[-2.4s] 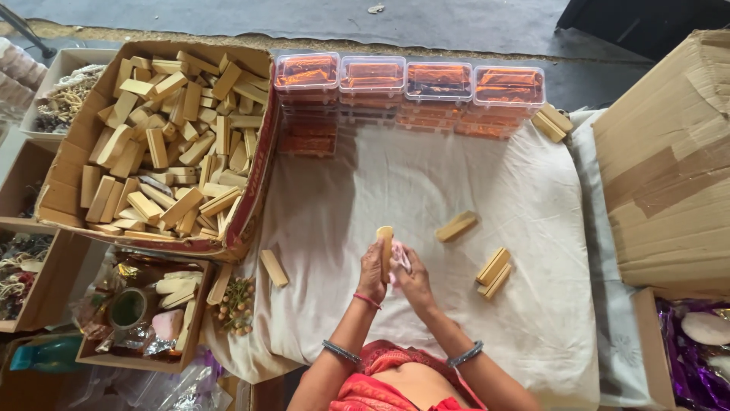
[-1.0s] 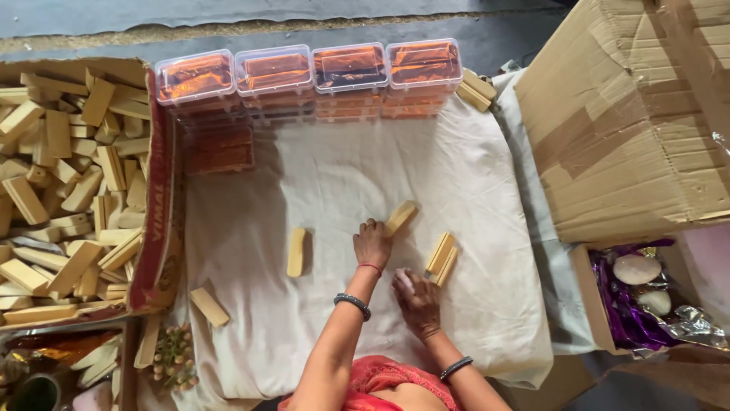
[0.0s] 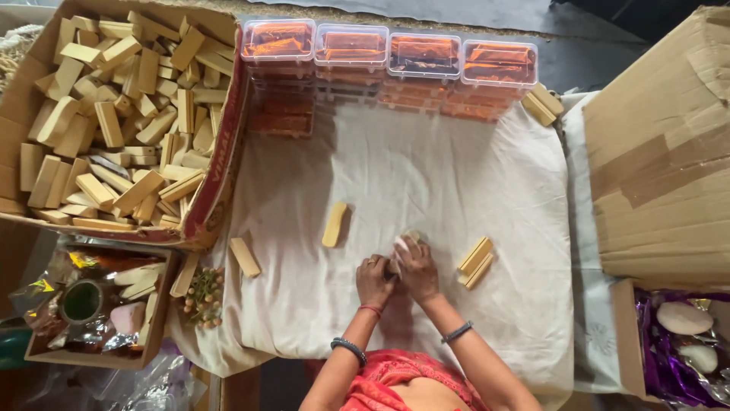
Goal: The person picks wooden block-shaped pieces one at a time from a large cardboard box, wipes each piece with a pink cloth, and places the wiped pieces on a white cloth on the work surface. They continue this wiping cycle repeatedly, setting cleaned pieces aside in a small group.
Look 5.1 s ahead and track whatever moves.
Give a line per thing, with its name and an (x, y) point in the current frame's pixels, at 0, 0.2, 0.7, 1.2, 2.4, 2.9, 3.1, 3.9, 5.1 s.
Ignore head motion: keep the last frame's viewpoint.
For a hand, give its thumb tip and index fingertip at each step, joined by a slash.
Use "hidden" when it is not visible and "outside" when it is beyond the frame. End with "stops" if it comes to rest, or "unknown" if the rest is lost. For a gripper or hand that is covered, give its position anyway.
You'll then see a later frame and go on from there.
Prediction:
pink cloth: (401, 244) (408, 231) (409, 237) (406, 256) (386, 253) (406, 236) (383, 254) (409, 238) (389, 245)
left hand: (395, 273)/(389, 263) (397, 275)/(390, 264) (394, 273)/(388, 263) (393, 268)/(387, 260) (389, 263)/(384, 250) (392, 266)/(385, 240) (391, 266)/(386, 243) (394, 261)/(388, 250) (380, 250)/(385, 266)
right hand: (397, 257)/(396, 244) (403, 241)/(403, 228) (403, 249)/(401, 236) (400, 268)/(396, 256) (387, 264)/(383, 249) (403, 245)/(402, 226) (386, 270)/(378, 256) (407, 240)/(402, 225) (390, 264)/(383, 244)

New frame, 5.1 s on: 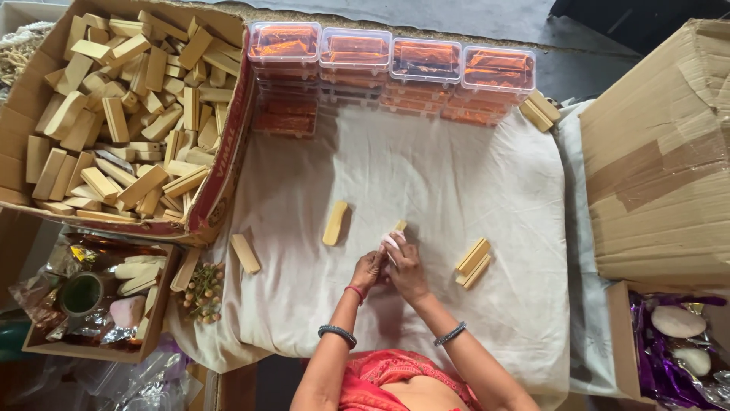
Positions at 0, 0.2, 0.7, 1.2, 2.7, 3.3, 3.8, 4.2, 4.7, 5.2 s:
pink cloth: (392, 241) (398, 228) (396, 232) (423, 276) (411, 233) (400, 256) (409, 274) (393, 230) (413, 240) (427, 259)
curved wooden block: (395, 236) (389, 243) (391, 246) (397, 240) (401, 240) (394, 237) (393, 242) (396, 234) (400, 225) (419, 229)
left hand: (382, 246)/(387, 262) (383, 247)/(388, 267) (390, 249)/(389, 267) (406, 258)/(389, 257) (401, 257)/(404, 260) (384, 246)/(399, 250) (388, 246)/(396, 256) (391, 254)/(396, 257) (404, 240)/(408, 243) (410, 241)/(418, 245)
right hand: (393, 260)/(386, 240) (398, 242)/(393, 223) (394, 252)/(388, 233) (419, 288)/(414, 263) (408, 241)/(406, 226) (403, 273)/(396, 254) (406, 275)/(402, 260) (389, 247)/(386, 233) (411, 239)/(412, 228) (418, 264)/(425, 250)

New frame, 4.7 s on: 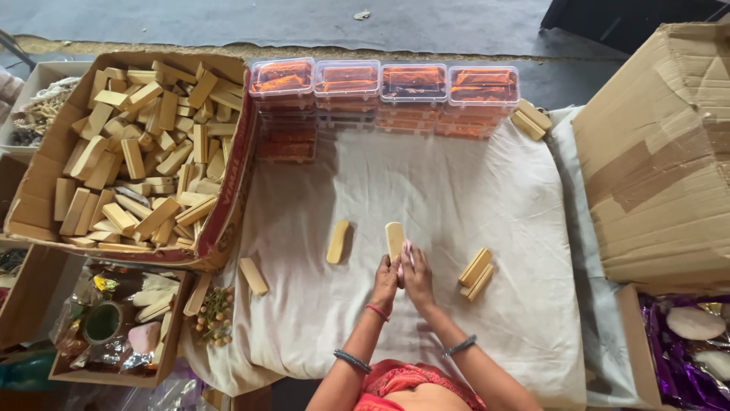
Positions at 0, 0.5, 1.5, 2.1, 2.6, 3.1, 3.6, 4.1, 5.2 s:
pink cloth: (406, 256) (418, 274) (415, 247) (413, 278) (412, 241) (411, 259) (407, 290) (421, 252) (465, 323)
curved wooden block: (395, 242) (412, 245) (404, 248) (397, 255) (404, 260) (401, 251) (393, 258) (412, 272) (358, 237)
left hand: (399, 256)/(404, 260) (404, 257)/(413, 261) (404, 257)/(412, 264) (389, 255)/(399, 258) (397, 258)/(412, 267) (400, 258)/(409, 255) (389, 255)/(398, 258) (406, 267)/(410, 266) (408, 248)/(398, 229)
right hand: (405, 256)/(405, 244) (410, 279)/(416, 264) (415, 241)/(415, 239) (409, 292)/(409, 268) (403, 257)/(402, 245) (409, 260)/(416, 251) (402, 294)/(401, 277) (420, 254)/(423, 243) (457, 319)/(456, 313)

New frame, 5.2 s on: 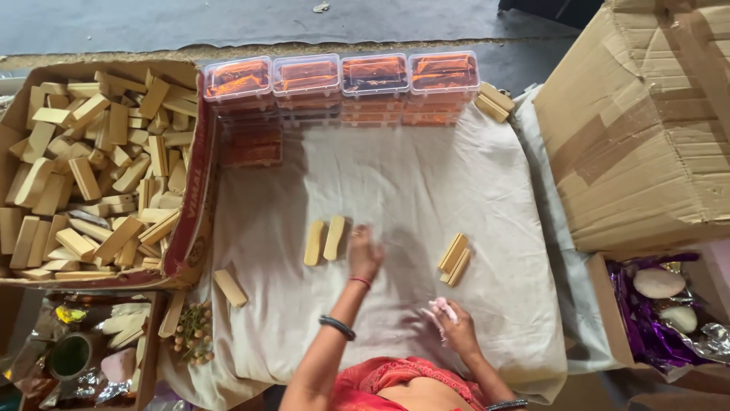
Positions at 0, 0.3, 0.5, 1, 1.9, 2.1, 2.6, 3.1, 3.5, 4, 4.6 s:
pink cloth: (441, 312) (469, 295) (474, 294) (470, 297) (396, 240) (385, 254) (387, 241) (385, 230) (374, 245) (376, 252) (380, 248)
grooved wooden block: (452, 253) (452, 252) (449, 252) (392, 251) (384, 254) (389, 246) (380, 245) (379, 247) (380, 240) (379, 242) (374, 245)
left hand: (380, 244)/(368, 225) (451, 271)/(437, 251) (447, 271)/(438, 255) (384, 271)/(380, 263) (379, 270)/(374, 264) (378, 268)/(373, 266) (377, 264)/(371, 263) (379, 262)/(370, 254) (370, 261)/(367, 255) (369, 257)/(370, 249) (366, 258)/(368, 243)
right hand: (433, 308)/(432, 303) (464, 294)/(469, 286) (455, 305)/(463, 287) (462, 298)/(473, 283) (396, 256)/(389, 241) (385, 266)/(376, 253) (388, 252)/(385, 238) (387, 235)/(382, 223) (372, 257)/(367, 245) (379, 263)/(371, 250) (380, 258)/(373, 248)

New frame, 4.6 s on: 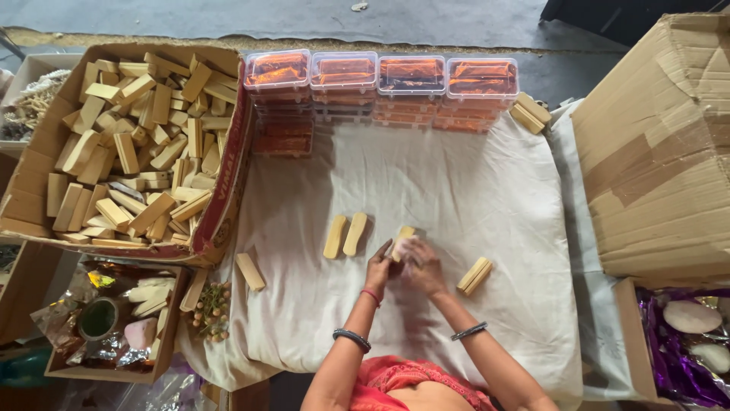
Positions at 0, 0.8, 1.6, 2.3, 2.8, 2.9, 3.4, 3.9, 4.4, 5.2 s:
pink cloth: (406, 247) (403, 228) (422, 243) (426, 237) (424, 269) (431, 263) (406, 267) (403, 257) (407, 263) (413, 246)
grooved wooden block: (400, 243) (397, 248) (407, 255) (416, 257) (408, 256) (409, 254) (404, 252) (402, 251) (402, 252) (408, 265)
left hand: (390, 255)/(393, 241) (394, 262)/(396, 246) (396, 261)/(407, 262) (407, 255)/(417, 265) (396, 259)/(411, 263) (397, 259)/(411, 263) (396, 257)/(405, 263) (393, 254)/(403, 264) (392, 254)/(407, 267) (403, 260)/(412, 271)
right hand: (406, 257)/(399, 246) (404, 238)/(397, 226) (415, 229)/(411, 225) (425, 248)/(425, 233) (422, 277)/(416, 262) (427, 264)/(426, 249) (407, 278)/(400, 263) (408, 269)/(402, 254) (406, 270)/(403, 257) (413, 248)/(410, 236)

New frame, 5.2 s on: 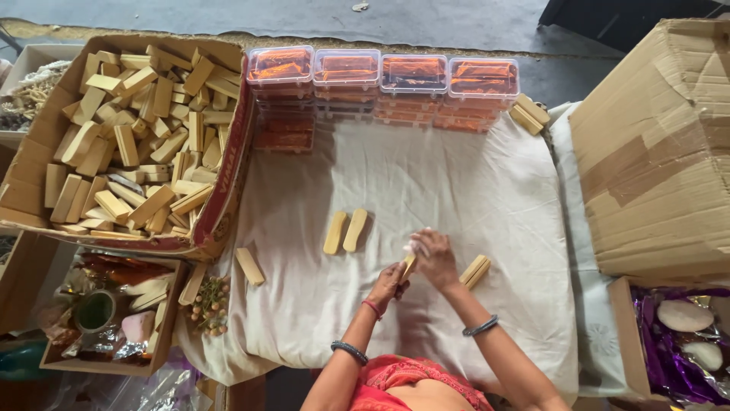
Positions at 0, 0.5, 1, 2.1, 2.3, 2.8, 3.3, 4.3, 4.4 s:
pink cloth: (414, 245) (430, 249) (419, 270) (421, 245) (418, 258) (434, 242) (408, 265) (414, 261) (420, 251)
grooved wooden block: (408, 265) (419, 267) (411, 249) (410, 263) (408, 250) (419, 257) (403, 252) (409, 251) (413, 252)
left hand: (403, 260)/(411, 271) (410, 257)/(426, 267) (405, 251)/(422, 257) (405, 256)/(414, 262) (398, 251)/(415, 258) (414, 259)/(421, 274) (399, 257)/(412, 261) (394, 250)/(415, 254) (395, 250)/(418, 257)
right hand: (413, 248)/(411, 236) (436, 235)/(431, 235) (413, 279)/(415, 262) (416, 249)/(417, 238) (411, 266)/(411, 254) (431, 243)/(432, 233) (409, 268)/(411, 255) (414, 275)/(413, 261) (410, 266)/(410, 254)

